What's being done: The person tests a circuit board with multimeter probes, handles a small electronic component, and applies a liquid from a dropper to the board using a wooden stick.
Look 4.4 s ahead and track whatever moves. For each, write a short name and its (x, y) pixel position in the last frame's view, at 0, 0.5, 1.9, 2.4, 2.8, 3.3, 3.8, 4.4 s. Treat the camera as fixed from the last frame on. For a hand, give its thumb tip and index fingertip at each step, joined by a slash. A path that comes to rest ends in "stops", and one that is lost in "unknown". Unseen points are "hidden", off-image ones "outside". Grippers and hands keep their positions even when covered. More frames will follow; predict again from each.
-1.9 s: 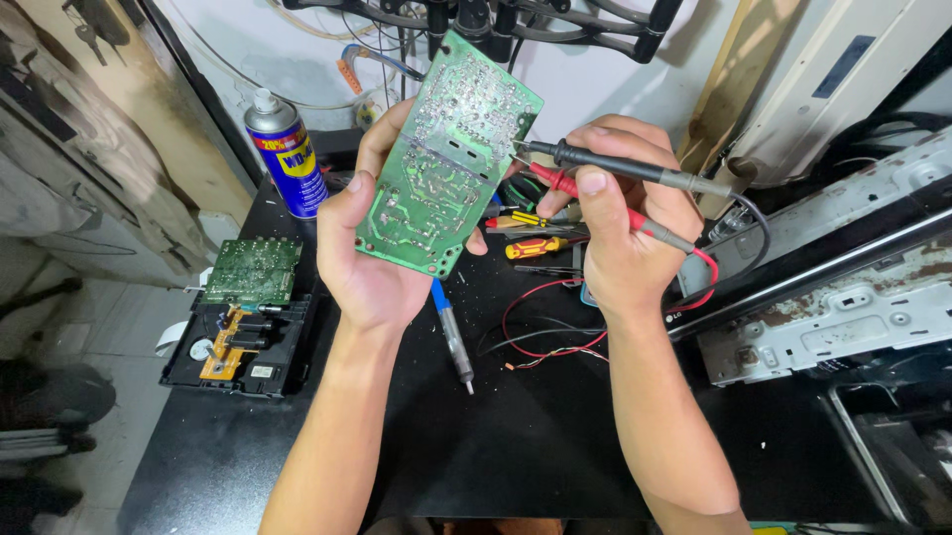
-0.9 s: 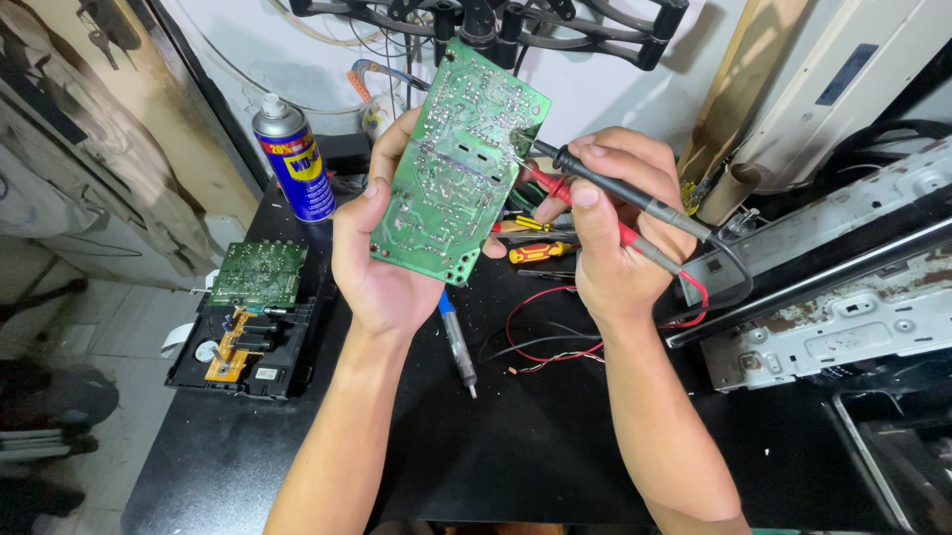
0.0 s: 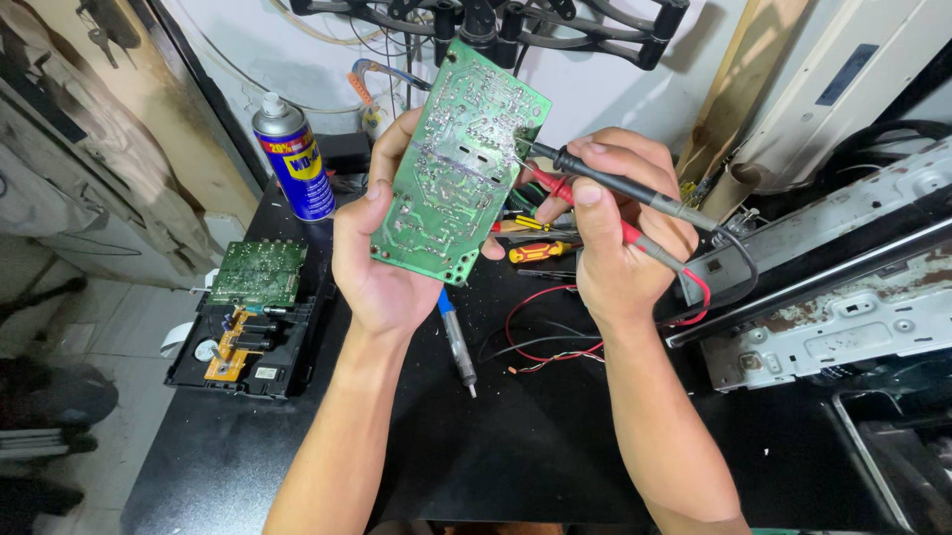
green rectangular circuit board: (460, 160) (462, 159) (467, 160) (468, 162) (437, 141) (401, 162) (400, 169) (471, 246)
red and black multimeter probes: (622, 204) (606, 216) (608, 195) (612, 194) (584, 181) (472, 290) (482, 289) hidden
left hand: (372, 184)/(437, 114) (372, 185)/(432, 107) (409, 183)/(436, 112) (409, 183)/(439, 112) (381, 183)/(399, 93) (352, 149)/(370, 117) (380, 150)/(368, 132) (468, 236)/(451, 212)
right hand: (589, 180)/(586, 161) (581, 190)/(586, 163) (575, 175)/(574, 142) (580, 171)/(583, 138) (582, 166)/(565, 148) (462, 297)/(497, 296) (484, 313)/(491, 296) (485, 298)/(480, 282)

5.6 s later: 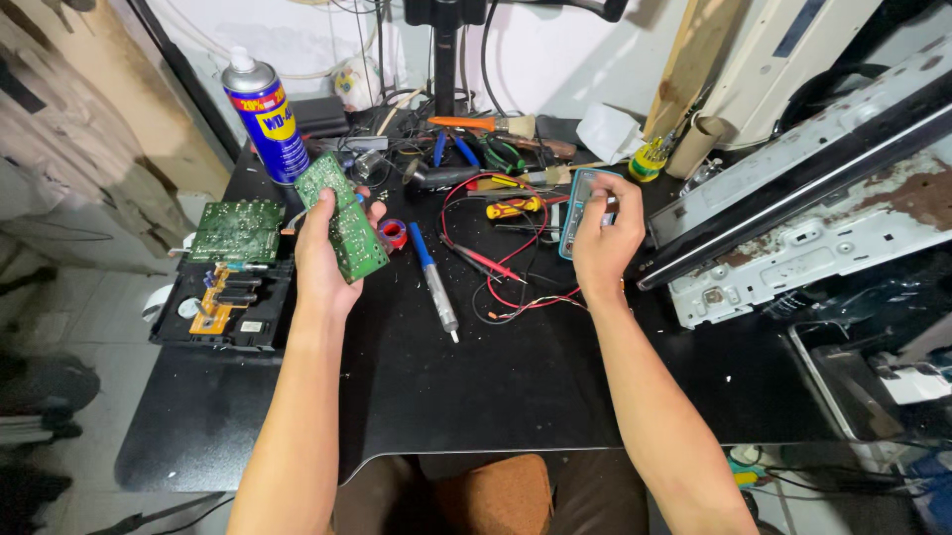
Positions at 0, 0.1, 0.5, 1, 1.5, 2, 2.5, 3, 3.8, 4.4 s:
green rectangular circuit board: (342, 217) (330, 219) (357, 235) (432, 273) (412, 257) (402, 247) (399, 245) (391, 244) (396, 242) (404, 238)
white tissue: (608, 131) (608, 131) (608, 131) (608, 131) (608, 131) (608, 131) (595, 125) (617, 112) (587, 161) (592, 180)
left hand: (324, 192)/(350, 189) (308, 195)/(335, 187) (341, 203)/(375, 206) (431, 242)/(454, 241) (407, 230)/(430, 228) (390, 223)/(414, 219) (382, 220)/(409, 216) (375, 217)/(402, 217) (382, 217)/(407, 214) (393, 213)/(415, 209)
right hand: (601, 190)/(601, 180) (603, 191)/(603, 180) (598, 194)/(598, 183) (559, 212)/(620, 162) (549, 226)/(598, 171) (558, 210)/(603, 166) (595, 120)/(600, 126) (645, 64)/(651, 73) (608, 122)/(629, 125) (695, 143)/(705, 137)

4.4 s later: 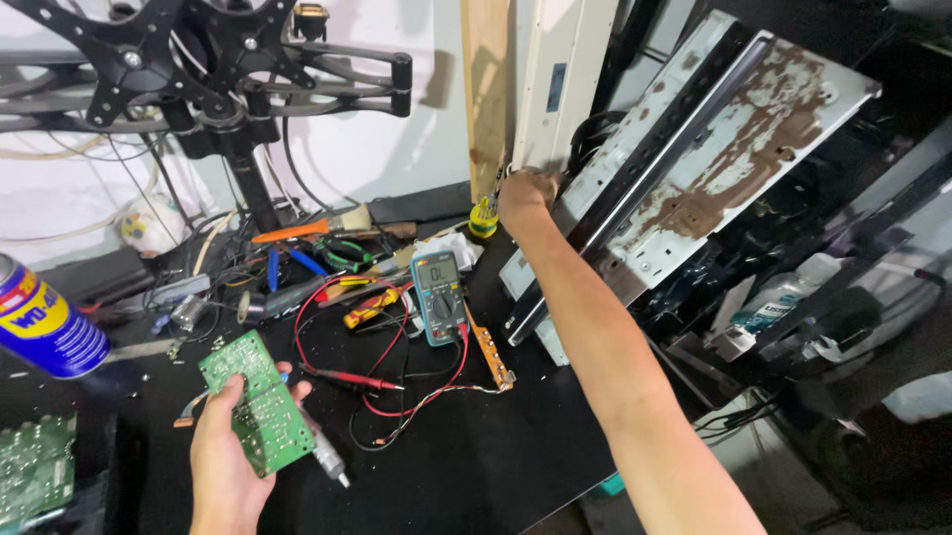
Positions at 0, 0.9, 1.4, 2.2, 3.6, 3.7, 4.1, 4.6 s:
green rectangular circuit board: (257, 401) (260, 400) (261, 403) (211, 409) (230, 408) stops
small clear bottle: hidden hidden (493, 214) (298, 349) (307, 371) (309, 370) (308, 376) (307, 382)
left hand: (233, 381)/(262, 363) (237, 380)/(261, 360) (237, 382)/(258, 363) (199, 433)/(183, 386) (179, 433)/(215, 366) (182, 432)/(217, 365) (182, 432)/(214, 366) (180, 432)/(210, 368)
right hand: (516, 197)/(521, 189) (514, 191)/(513, 187) (499, 174)/(498, 172) (304, 302)/(271, 324) (301, 346)/(305, 363) (300, 346)/(303, 362) (297, 352)/(303, 375) (294, 354)/(305, 380)

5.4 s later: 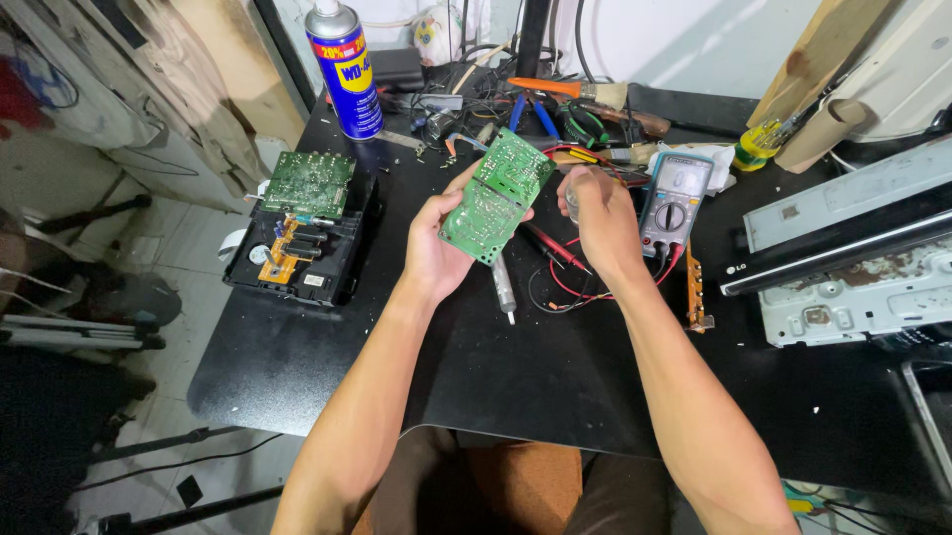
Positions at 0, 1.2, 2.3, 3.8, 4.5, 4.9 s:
green rectangular circuit board: (498, 196) (465, 179) (411, 157) (412, 157) (420, 163) (435, 168)
small clear bottle: (574, 202) (563, 190) (542, 200) stops
left hand: (457, 194)/(495, 154) (427, 182)/(456, 140) (372, 168)/(400, 128) (373, 167)/(399, 131) (382, 170)/(410, 131) (397, 169)/(428, 133)
right hand: (581, 169)/(563, 198) (546, 199)/(562, 181) (587, 197)/(578, 177) (662, 184)/(728, 152) (688, 114)/(677, 104) (654, 143)/(654, 137)

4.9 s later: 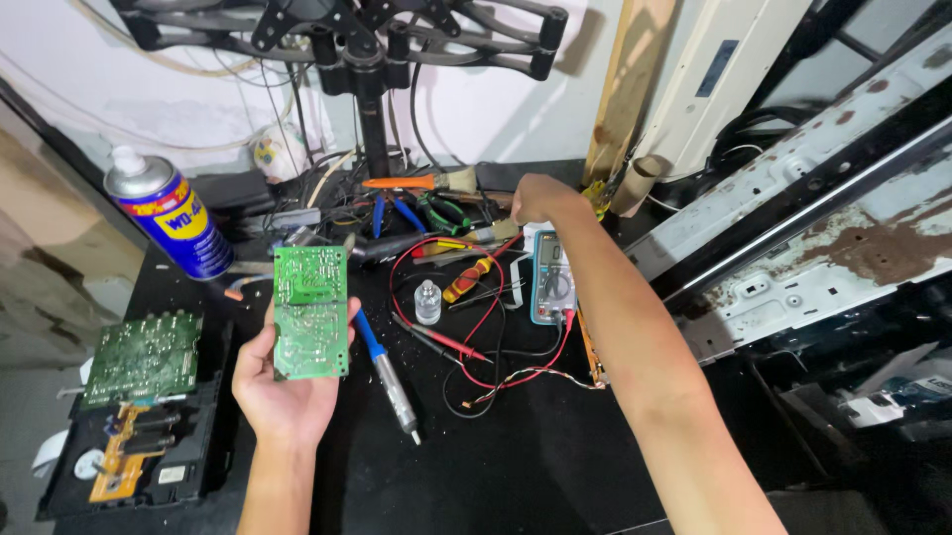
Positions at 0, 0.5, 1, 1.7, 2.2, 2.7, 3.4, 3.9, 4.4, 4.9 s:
green rectangular circuit board: (311, 312) (325, 317) (342, 319) (348, 325) (352, 328) stops
thin wooden-handled brush: (507, 227) (504, 231) (480, 165) (461, 280) (456, 306) (455, 314) (450, 321) stops
left hand: (268, 328)/(296, 278) (287, 327)/(312, 278) (298, 333)/(323, 278) (303, 338)/(344, 286) (305, 340)/(348, 287) (304, 341)/(351, 291) (310, 341)/(354, 292) stops
right hand: (520, 220)/(519, 214) (530, 221)/(528, 218) (506, 156)/(514, 145) (461, 273)/(468, 263) (446, 303)/(456, 295) (441, 323)/(438, 315) (437, 331)/(433, 321) (436, 322)/(432, 315) stops

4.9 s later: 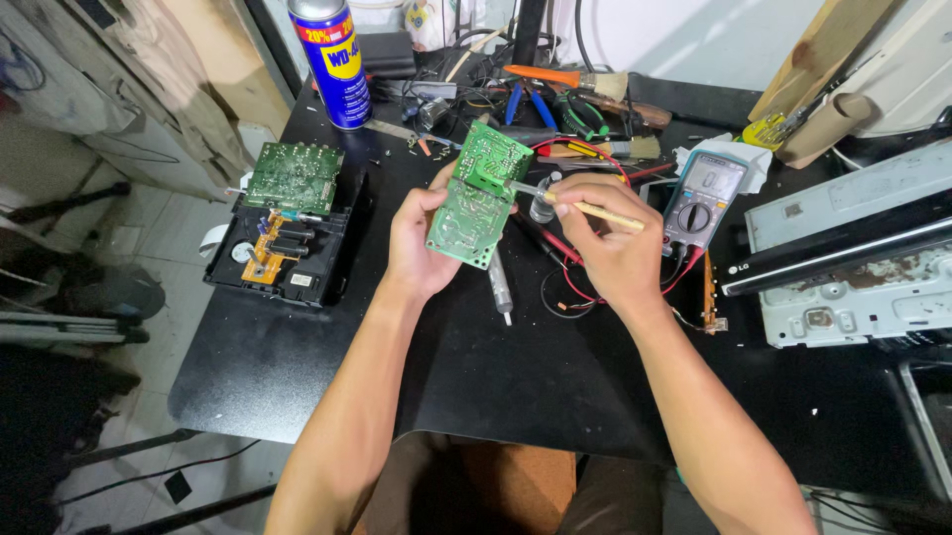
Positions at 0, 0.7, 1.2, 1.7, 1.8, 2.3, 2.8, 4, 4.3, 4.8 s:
green rectangular circuit board: (479, 195) (488, 203) (489, 204) (489, 208) (493, 211) (489, 208) (492, 213) (496, 213) stops
thin wooden-handled brush: (577, 205) (588, 203) (585, 202) (594, 194) (599, 192) (591, 198) (594, 196) (585, 203) (588, 200) (581, 204)
left hand: (442, 193)/(482, 156) (452, 198)/(496, 160) (452, 196)/(496, 158) (460, 199)/(505, 166) (462, 201)/(504, 168) (459, 201)/(504, 165) (461, 202)/(506, 169) (465, 207)/(505, 175) stops
right hand: (562, 204)/(560, 195) (567, 201)/(567, 191) (576, 199)/(574, 189) (580, 198)/(579, 186) (582, 194)/(579, 183) (575, 202)/(573, 191) (580, 197)/(576, 186) (562, 209)/(561, 200) stops

